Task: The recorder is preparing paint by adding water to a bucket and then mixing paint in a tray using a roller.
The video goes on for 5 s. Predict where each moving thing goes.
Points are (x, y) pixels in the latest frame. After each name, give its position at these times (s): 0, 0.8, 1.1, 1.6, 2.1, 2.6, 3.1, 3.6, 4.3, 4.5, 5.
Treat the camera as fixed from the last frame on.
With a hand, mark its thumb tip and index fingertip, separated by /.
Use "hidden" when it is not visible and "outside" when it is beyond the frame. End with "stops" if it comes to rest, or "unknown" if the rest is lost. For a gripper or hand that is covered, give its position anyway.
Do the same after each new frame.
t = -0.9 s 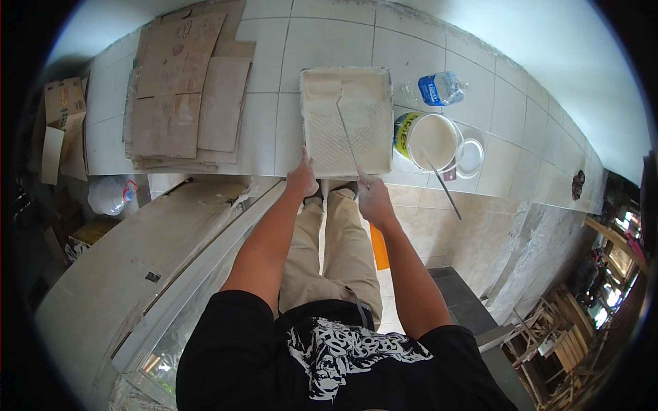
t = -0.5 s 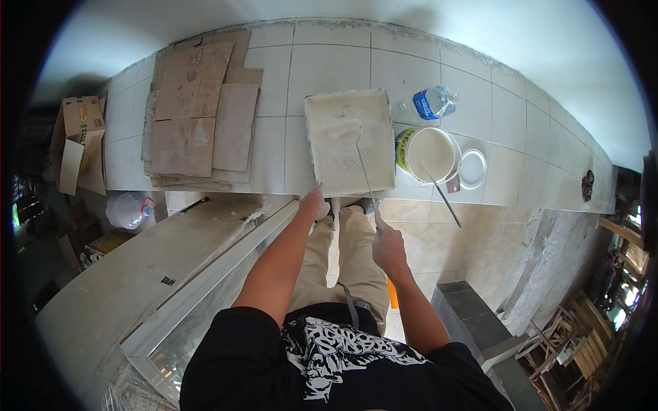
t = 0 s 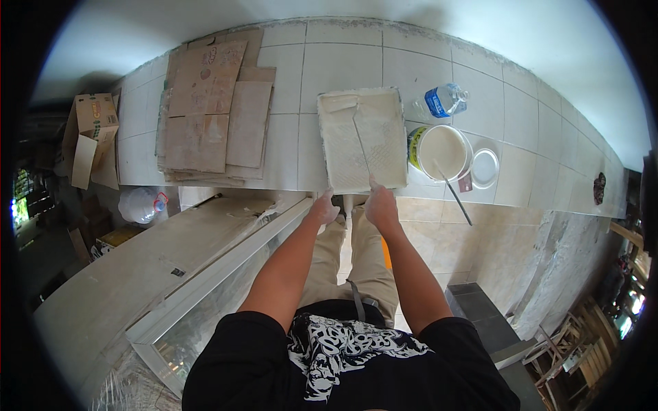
paint roller with orange handle: (367, 166) (381, 178) (387, 179) (388, 182) (399, 184) (397, 183) (379, 178) (376, 178) (384, 177) stops
left hand: (337, 209)/(329, 188) (340, 210)/(332, 189) (344, 210)/(336, 189) (343, 213)/(337, 192) (346, 211)/(343, 190) (349, 213)/(345, 189) (351, 211)/(347, 186) (354, 211)/(348, 186) (355, 210)/(350, 188) (355, 211)/(344, 188) (353, 198)/(345, 179)
right hand: (374, 195)/(373, 175) (388, 213)/(389, 194) (393, 219)/(394, 197) (393, 225)/(396, 204) (401, 230)/(406, 207) (400, 208)/(401, 196) (389, 202)/(386, 184) (387, 205)/(383, 186) (395, 216)/(394, 196) (397, 217)/(396, 197) (397, 212)/(393, 191)

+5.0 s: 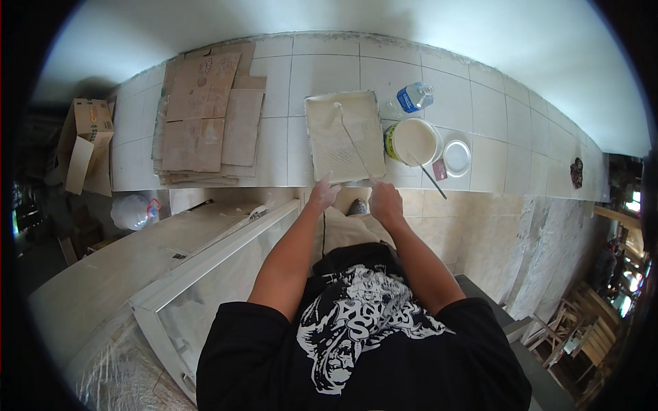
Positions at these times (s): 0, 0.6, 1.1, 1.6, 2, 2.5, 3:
paint roller with orange handle: (365, 167) (362, 168) (360, 171) (367, 193) (370, 179) (380, 204) (373, 184)
left hand: (340, 189)/(331, 173) (358, 184)/(354, 169) (358, 192)/(359, 174) (364, 208)/(367, 191) (370, 201)/(370, 183) (378, 224)/(380, 211) (373, 208)/(373, 191)
right hand: (379, 193)/(375, 177) (375, 202)/(372, 184) (371, 206)/(371, 194) (373, 214)/(372, 209) (372, 197)/(372, 191) (385, 228)/(384, 215) (374, 205)/(374, 195)

